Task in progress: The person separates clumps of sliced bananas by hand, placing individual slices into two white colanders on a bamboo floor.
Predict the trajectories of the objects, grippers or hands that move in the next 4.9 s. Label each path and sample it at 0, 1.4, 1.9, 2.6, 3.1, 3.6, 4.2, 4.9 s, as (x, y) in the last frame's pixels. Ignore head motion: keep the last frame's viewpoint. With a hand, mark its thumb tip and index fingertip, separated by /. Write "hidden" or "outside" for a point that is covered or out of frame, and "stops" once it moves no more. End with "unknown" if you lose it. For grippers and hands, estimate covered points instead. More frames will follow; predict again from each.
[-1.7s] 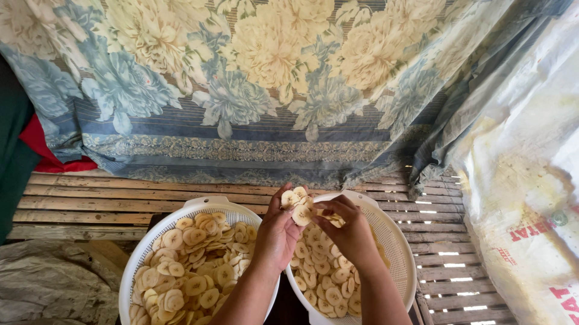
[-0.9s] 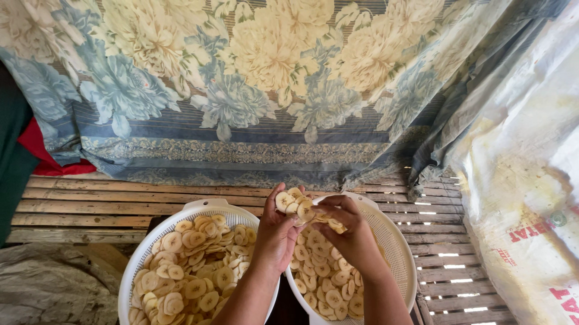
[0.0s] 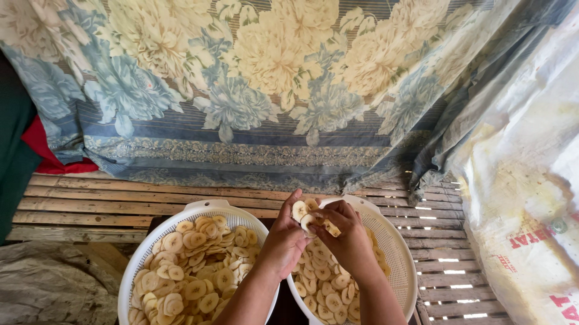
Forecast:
clump of banana slices: (306, 213) (300, 206) (309, 215) (308, 216) (306, 216) (300, 210) (322, 218) (359, 195)
left hand: (308, 232)/(298, 192) (299, 210)/(291, 185) (307, 212)/(311, 205) (312, 217)/(316, 213) (317, 222)/(313, 208) (311, 217)/(307, 201) (325, 232)/(320, 208) (332, 232)/(330, 213)
right hand: (315, 229)/(315, 211) (319, 224)/(322, 215) (346, 209)/(344, 202) (348, 208)/(348, 205) (330, 220)/(330, 212) (342, 213)/(339, 211) (330, 213)/(329, 213) (365, 193)/(369, 188)

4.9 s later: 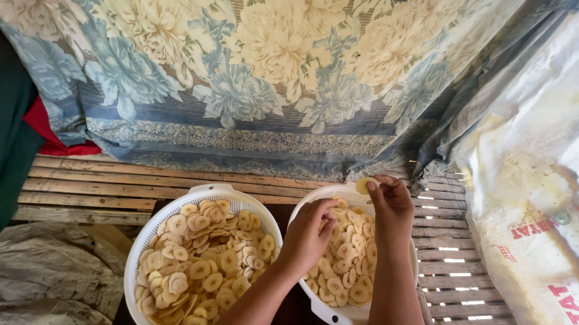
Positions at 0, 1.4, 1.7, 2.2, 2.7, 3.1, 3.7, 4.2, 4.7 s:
clump of banana slices: hidden (294, 211) (301, 200) (295, 194) (309, 204) (303, 203) (309, 205) (309, 208) (315, 218)
left hand: (336, 223)/(335, 203) (284, 212)/(288, 200) (292, 201)/(293, 195) (291, 194)/(292, 190) (303, 208)/(305, 198) (300, 204)/(304, 196) (301, 203)/(305, 200) (310, 210)/(309, 202) (314, 213)/(316, 210)
right hand: (370, 184)/(375, 178) (309, 208)/(304, 191) (321, 210)/(308, 195) (324, 204)/(324, 195) (324, 204)/(317, 200) (312, 210)/(303, 202) (321, 205)/(320, 198) (344, 194)/(345, 187) (338, 199)/(334, 196)

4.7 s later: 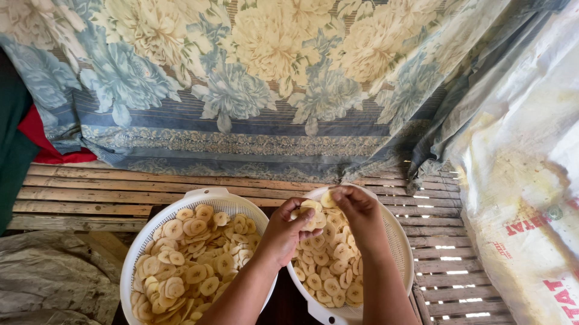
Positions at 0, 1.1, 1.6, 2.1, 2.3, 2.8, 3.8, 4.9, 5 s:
clump of banana slices: (312, 216) (304, 201) (306, 198) (310, 202) (304, 201) (308, 203) (322, 215) stops
left hand: (311, 211)/(313, 208) (296, 200)/(301, 196) (299, 200)/(303, 195) (302, 202)/(305, 196) (299, 200)/(302, 194) (311, 213)/(308, 197) (321, 224)/(321, 192) (320, 221)/(314, 191) (321, 221)/(315, 192)
right hand: (335, 196)/(330, 193) (320, 206)/(315, 201) (309, 215)/(310, 199) (326, 199)/(322, 196) (344, 191)/(338, 189) (357, 192)/(349, 194) (341, 196)/(339, 187) (336, 200)/(332, 199) (330, 209)/(327, 204)

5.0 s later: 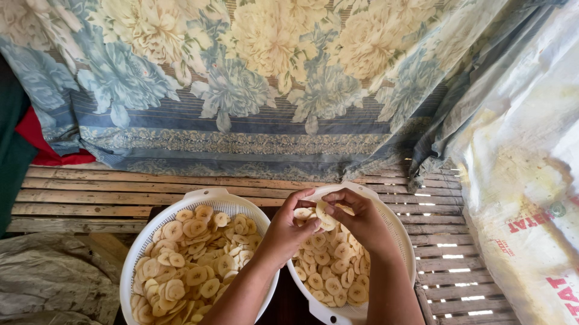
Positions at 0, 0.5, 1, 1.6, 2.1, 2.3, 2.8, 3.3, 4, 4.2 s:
clump of banana slices: (318, 215) (306, 208) (303, 212) (306, 206) (316, 210) (317, 208) (308, 207) (315, 216) (308, 207) (306, 209)
left hand: (320, 221)/(314, 192) (308, 209)/(302, 187) (292, 200)/(297, 185) (304, 209)/(298, 183) (311, 211)/(317, 198) (314, 211)/(319, 202) (306, 203)/(312, 204) (310, 218)/(317, 194) (294, 203)/(291, 182) (296, 207)/(292, 180)
right hand: (329, 210)/(326, 204) (354, 194)/(351, 199) (338, 203)/(336, 207) (323, 207)/(317, 196) (328, 200)/(325, 193) (326, 203)/(325, 195) (355, 189)/(352, 184) (348, 194)/(341, 198) (322, 214)/(322, 205) (311, 221)/(313, 205)

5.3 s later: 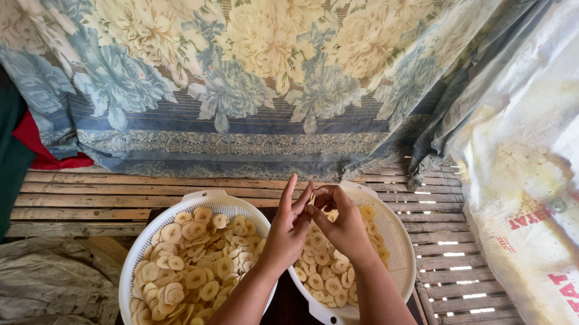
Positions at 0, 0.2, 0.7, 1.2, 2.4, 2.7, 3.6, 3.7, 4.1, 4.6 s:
clump of banana slices: (312, 199) (307, 200) (314, 199) (298, 194) (318, 208) (309, 210) (308, 210) (306, 206) (320, 215) hidden
left hand: (307, 218)/(291, 176) (305, 211)/(291, 175) (310, 218)/(298, 175) (290, 206)/(278, 174) (306, 208)/(304, 185) (303, 206)/(301, 187) (302, 206)/(295, 184) (295, 204)/(289, 180) (314, 211)/(299, 180) (190, 215)/(194, 205)
right hand: (310, 209)/(317, 193) (313, 207)/(317, 193) (314, 210)/(320, 185) (342, 201)/(331, 193) (324, 203)/(322, 200) (355, 200)/(363, 216) (330, 212)/(325, 209) (345, 207)/(337, 214) (323, 216)/(319, 209) (339, 202)/(339, 182)

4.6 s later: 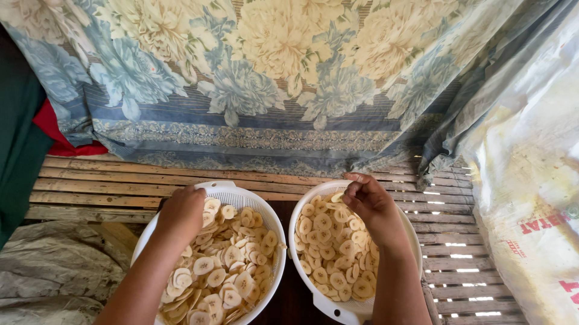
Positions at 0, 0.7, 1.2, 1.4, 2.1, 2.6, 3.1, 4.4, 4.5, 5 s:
clump of banana slices: hidden (213, 213) (223, 215) (218, 207) (304, 193) (311, 187) (307, 193) (316, 200) (311, 203) (315, 205)
left hand: (196, 208)/(201, 198) (200, 219)/(208, 200) (215, 219)/(225, 203) (216, 210)/(221, 200) (298, 194)/(306, 188) (303, 199)/(308, 181) (298, 190)/(304, 187) (310, 200)/(316, 195) (307, 197)/(315, 195) (310, 198)/(321, 197)
right hand: (345, 200)/(345, 180) (345, 198)/(343, 184) (341, 202)/(338, 187) (341, 200)/(336, 186) (319, 208)/(316, 195) (315, 207)/(315, 192) (330, 195)/(334, 186) (335, 200)/(331, 190) (346, 201)/(340, 195) (327, 204)/(324, 192)

